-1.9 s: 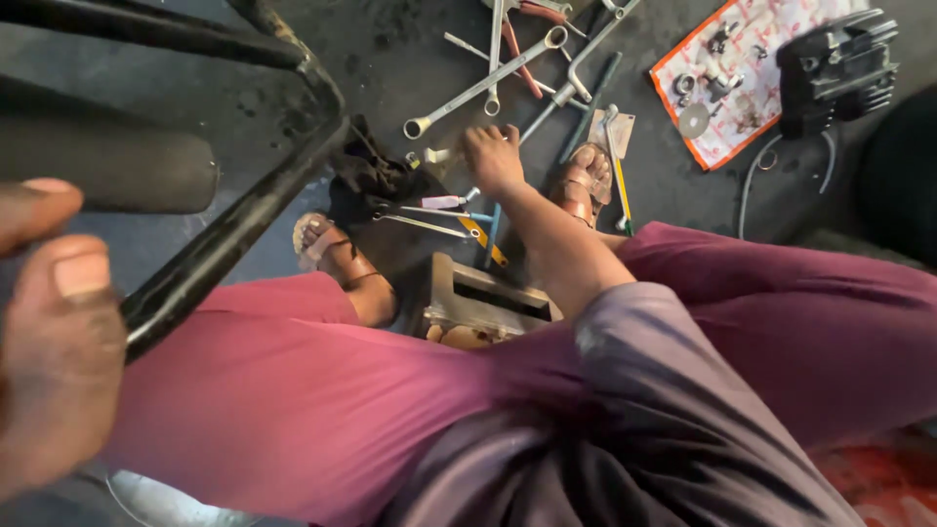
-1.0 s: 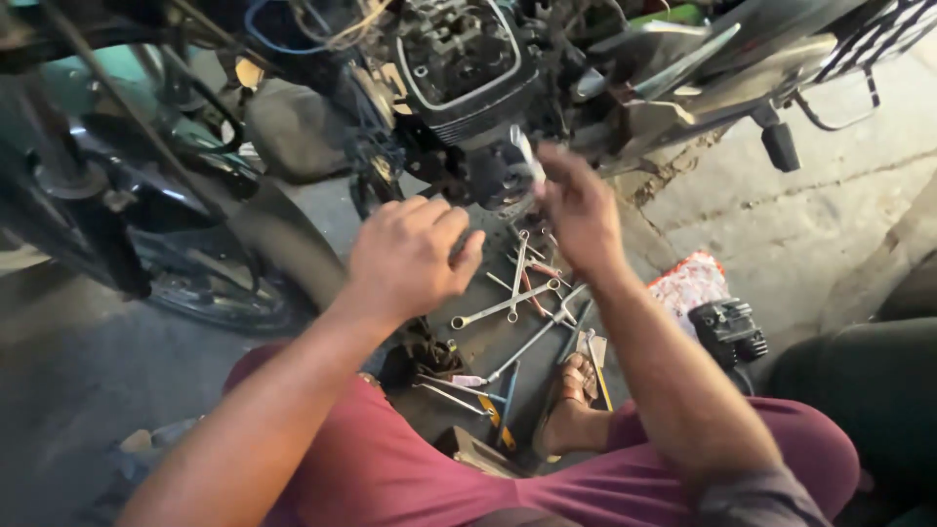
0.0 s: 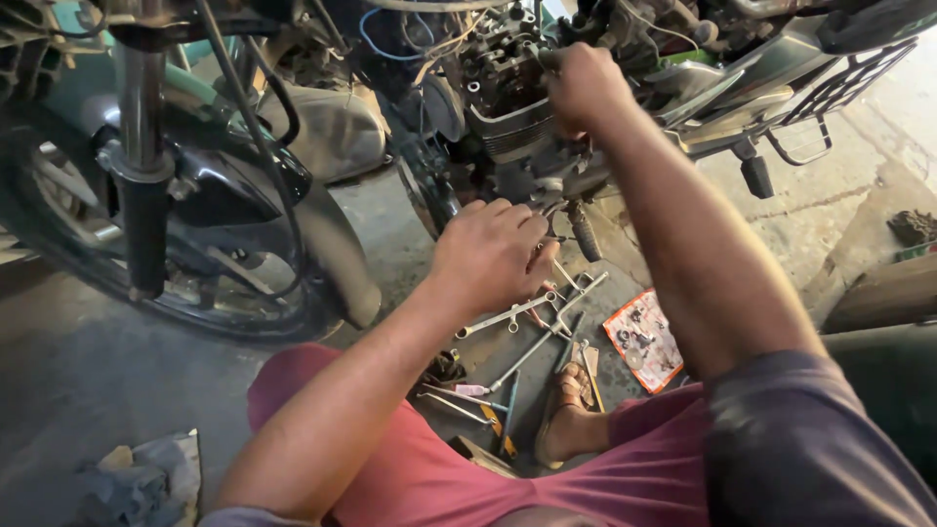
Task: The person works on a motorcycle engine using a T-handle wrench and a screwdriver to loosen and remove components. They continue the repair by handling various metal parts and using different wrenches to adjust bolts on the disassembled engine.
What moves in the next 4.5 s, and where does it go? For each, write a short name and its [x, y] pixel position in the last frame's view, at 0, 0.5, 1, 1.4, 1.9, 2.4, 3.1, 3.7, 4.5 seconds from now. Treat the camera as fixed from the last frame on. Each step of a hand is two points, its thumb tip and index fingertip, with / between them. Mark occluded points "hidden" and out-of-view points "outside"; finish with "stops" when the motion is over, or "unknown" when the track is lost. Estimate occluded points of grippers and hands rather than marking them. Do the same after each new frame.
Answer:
silver ring spanner: [564, 95] [561, 92] [561, 88] [555, 80] [534, 60] [539, 54] [520, 47] [516, 64] [539, 75]
left hand: [549, 246]/[532, 236] [554, 259]/[524, 272] [559, 259]/[525, 275] [557, 268]/[529, 274] [556, 264]/[529, 273] [555, 262]/[528, 272] [557, 258]/[533, 269] [557, 265]/[531, 277] [548, 259]/[525, 266]
right hand: [557, 74]/[556, 71] [554, 67]/[543, 52] [554, 69]/[545, 52] [543, 60]/[535, 56] [523, 50]/[529, 66] [525, 43]/[543, 62] [528, 66]/[544, 65] [509, 58]/[513, 81] [542, 79]/[541, 88]

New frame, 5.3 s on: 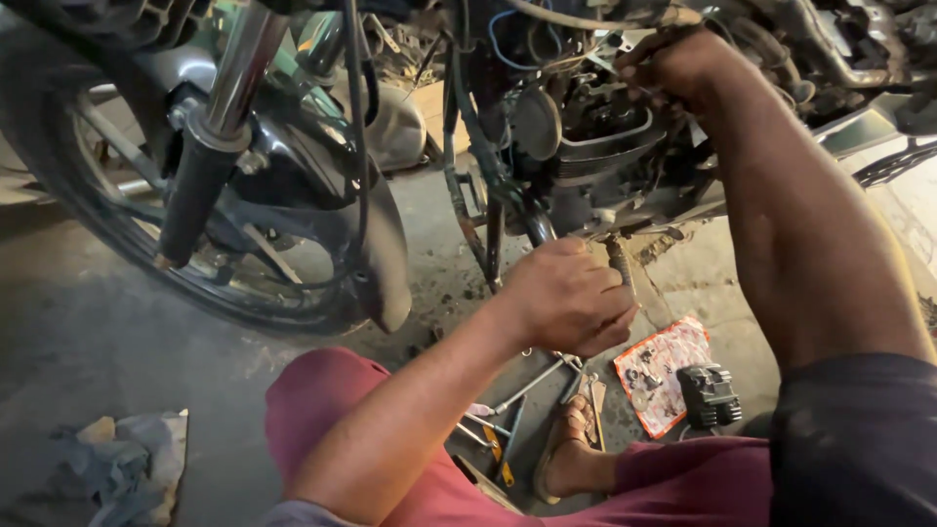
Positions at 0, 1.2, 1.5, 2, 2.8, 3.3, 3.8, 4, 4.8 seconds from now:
silver ring spanner: [641, 85] [670, 181] [640, 136] [636, 88] [615, 112] [656, 170] [629, 142] [629, 140] [597, 132]
left hand: [632, 319]/[612, 313] [636, 321]/[613, 313] [636, 317]/[607, 316] [634, 316]/[604, 316] [628, 319]/[603, 321] [627, 316]/[599, 317] [626, 317]/[596, 319] [626, 318]/[600, 319] [628, 319]/[595, 325]
right hand: [631, 77]/[617, 71] [710, 178]/[683, 176] [644, 144]/[646, 126] [637, 85]/[624, 69] [616, 103]/[602, 105] [679, 171]/[662, 155] [640, 129]/[624, 108] [641, 133]/[623, 109] [600, 135]/[608, 98]

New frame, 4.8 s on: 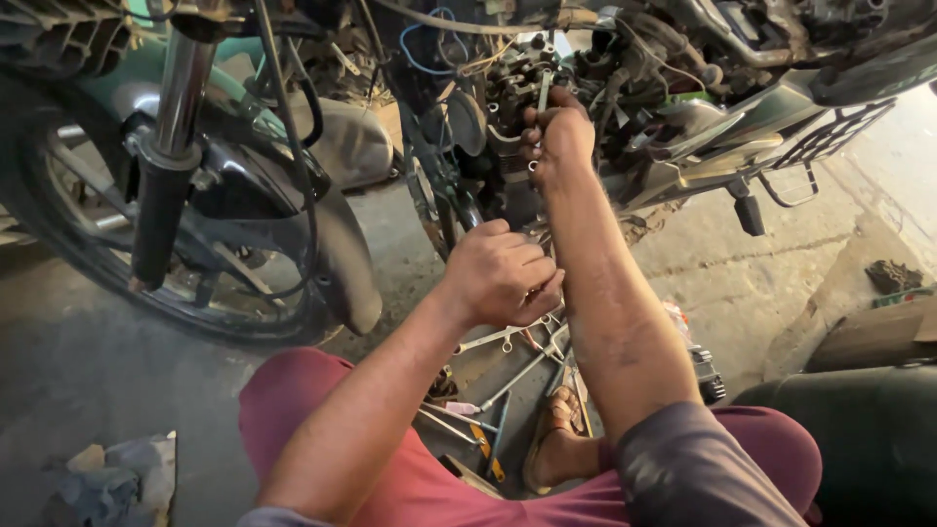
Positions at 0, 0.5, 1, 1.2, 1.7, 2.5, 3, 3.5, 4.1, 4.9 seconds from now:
silver ring spanner: [540, 117] [534, 109] [571, 250] [550, 378] [623, 335] [712, 317] hidden hidden hidden hidden
black rag: [441, 386] [441, 386] [441, 386] [441, 386] [441, 386] [457, 359] [544, 332] [612, 382] [634, 358] [606, 359]
left hand: [559, 275]/[531, 284] [564, 267]/[537, 282] [569, 263]/[543, 275] [581, 253]/[557, 264] [605, 243]/[589, 254] [625, 230]/[614, 239] [631, 287]/[629, 250] [599, 382]/[587, 372] [631, 394]/[620, 343] [595, 430]/[587, 369]
right hand: [539, 119]/[545, 85] [537, 113]/[549, 82] [571, 266]/[551, 270] [512, 379]/[512, 380] [485, 376]/[482, 373] [451, 381]/[448, 366] [558, 292]/[550, 304] [608, 354]/[587, 337] [590, 371]/[583, 351] [581, 393]/[597, 383]

